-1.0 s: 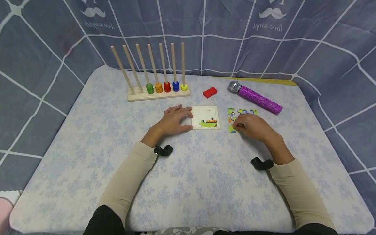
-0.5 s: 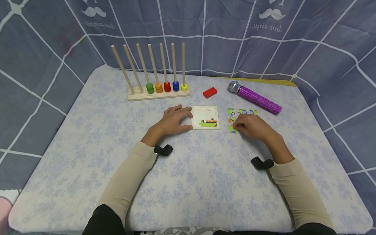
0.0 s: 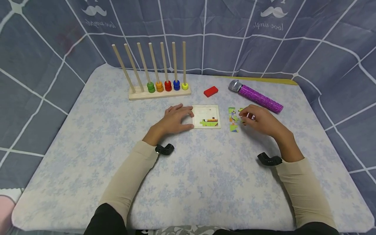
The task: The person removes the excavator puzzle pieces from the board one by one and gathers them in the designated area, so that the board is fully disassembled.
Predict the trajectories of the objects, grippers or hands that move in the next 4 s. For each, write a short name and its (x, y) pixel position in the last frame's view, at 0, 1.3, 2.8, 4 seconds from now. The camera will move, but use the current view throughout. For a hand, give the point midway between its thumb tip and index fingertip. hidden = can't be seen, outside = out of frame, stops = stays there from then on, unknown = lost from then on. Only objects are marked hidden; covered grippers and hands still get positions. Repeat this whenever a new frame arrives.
green puzzle piece with dark and red markings: (205, 122) (206, 122) (248, 128) (248, 128)
right hand: (239, 118) (208, 122) (251, 130) (252, 131)

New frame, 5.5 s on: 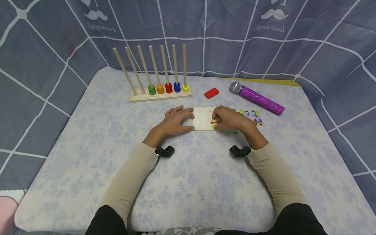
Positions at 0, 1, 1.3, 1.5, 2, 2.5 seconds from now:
green puzzle corner piece with orange and red markings: (214, 123) (215, 117) (234, 110) (254, 115) (259, 130) (259, 131)
right hand: (213, 124) (215, 117) (237, 114) (254, 118) (261, 132) (260, 134)

